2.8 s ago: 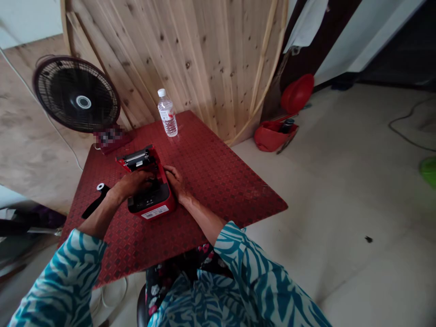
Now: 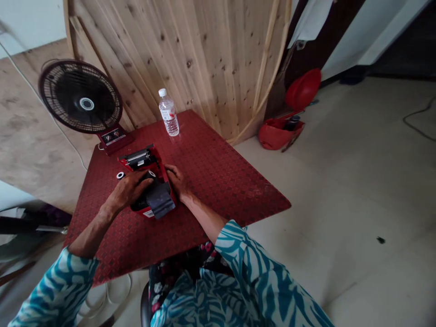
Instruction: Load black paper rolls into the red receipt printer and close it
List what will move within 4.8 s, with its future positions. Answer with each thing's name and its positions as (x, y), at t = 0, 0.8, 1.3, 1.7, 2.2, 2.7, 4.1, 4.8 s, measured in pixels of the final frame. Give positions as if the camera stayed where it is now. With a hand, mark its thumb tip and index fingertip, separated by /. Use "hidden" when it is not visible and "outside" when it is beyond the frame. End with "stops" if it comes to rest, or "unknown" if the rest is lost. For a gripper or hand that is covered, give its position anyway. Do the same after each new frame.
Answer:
black paper roll with white core: (149, 180) (151, 186) (153, 188) (152, 188) (151, 188) hidden hidden (151, 188)
left hand: (151, 179)/(153, 173) (151, 186)/(158, 181) (148, 197)/(149, 187) (145, 199)/(148, 198) (146, 211)/(151, 206) (146, 212)/(151, 206) (133, 197)/(136, 182) (135, 197)/(136, 183)

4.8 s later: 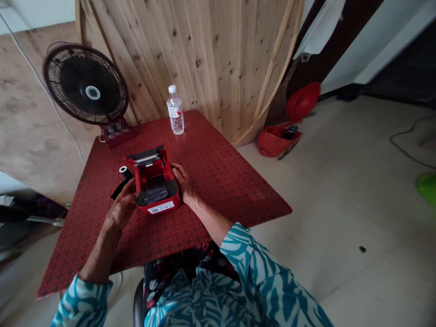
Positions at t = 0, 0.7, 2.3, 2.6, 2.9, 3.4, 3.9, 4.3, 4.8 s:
black paper roll with white core: (156, 184) (155, 181) (108, 185) stops
black paper roll with white core: (126, 173) (126, 173) (126, 173) (127, 174) (112, 172) (159, 178) (158, 182) (165, 184) (163, 184)
left hand: (140, 193)/(140, 178) (156, 175)/(161, 176) (110, 175)/(108, 168) (125, 173)/(125, 171) (110, 173)/(107, 168) (157, 180)/(159, 173) (160, 177)/(162, 177) (158, 197)/(155, 186) (158, 205)/(162, 202)

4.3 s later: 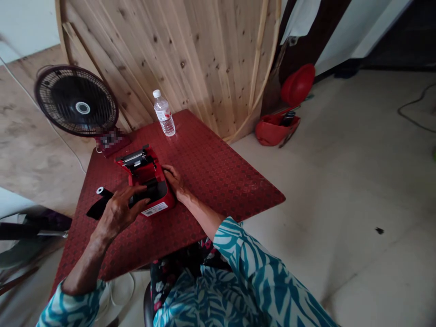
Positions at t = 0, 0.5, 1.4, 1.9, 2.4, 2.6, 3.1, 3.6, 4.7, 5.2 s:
left hand: (148, 201)/(145, 190) (149, 208)/(152, 204) (145, 213)/(151, 208) (135, 206)/(135, 188) (141, 207)/(138, 190) (115, 200)/(124, 189) (130, 192)/(129, 180) (134, 199)/(134, 183) (149, 182)/(155, 177) (149, 179)/(153, 175)
right hand: (164, 172)/(159, 168) (164, 172)/(160, 169) (154, 151)/(152, 161) (159, 171)/(156, 167) (159, 172)/(154, 166) (160, 172)/(156, 166) (165, 172)/(161, 167) stops

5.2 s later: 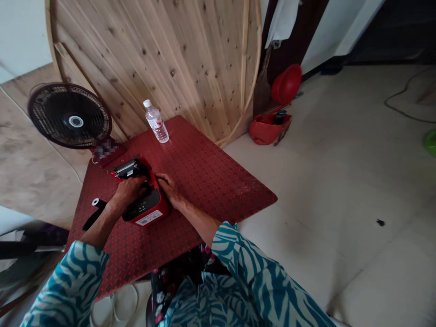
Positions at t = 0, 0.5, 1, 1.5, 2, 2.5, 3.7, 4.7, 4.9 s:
black paper roll with white core: (99, 204) (99, 204) (99, 204) (99, 204) (99, 204) (93, 209) (142, 192) stops
black paper roll with white core: (142, 191) (107, 188) (109, 188) (112, 191) stops
left hand: (144, 187)/(148, 182) (107, 191)/(107, 179) (109, 188)/(108, 183) (112, 192)/(111, 185) (91, 207)/(90, 205) (99, 209)/(92, 208) (144, 191)/(148, 185) (137, 205)/(139, 199) (137, 199)/(139, 199)

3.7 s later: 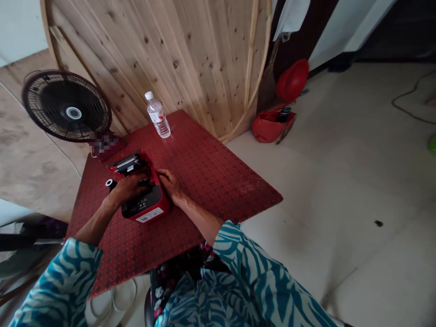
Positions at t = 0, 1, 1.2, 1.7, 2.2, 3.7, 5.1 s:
left hand: (145, 187)/(149, 181) (138, 201)/(140, 196) (138, 195)/(140, 196) (139, 206)/(143, 204) (144, 218)/(144, 205) (145, 223)/(143, 206) (139, 203)/(141, 203)

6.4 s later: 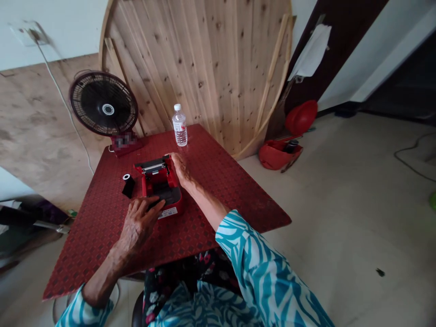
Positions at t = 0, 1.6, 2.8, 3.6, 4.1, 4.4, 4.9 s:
black paper roll with white core: (161, 188) hidden (160, 190) (159, 186) (134, 177) (112, 202) (113, 208)
left hand: (158, 211)/(164, 203) (145, 198)/(146, 189) (147, 200)/(149, 188) (163, 187)/(166, 187) (137, 178)/(132, 169) (116, 201)/(109, 199) (128, 182)/(124, 178)

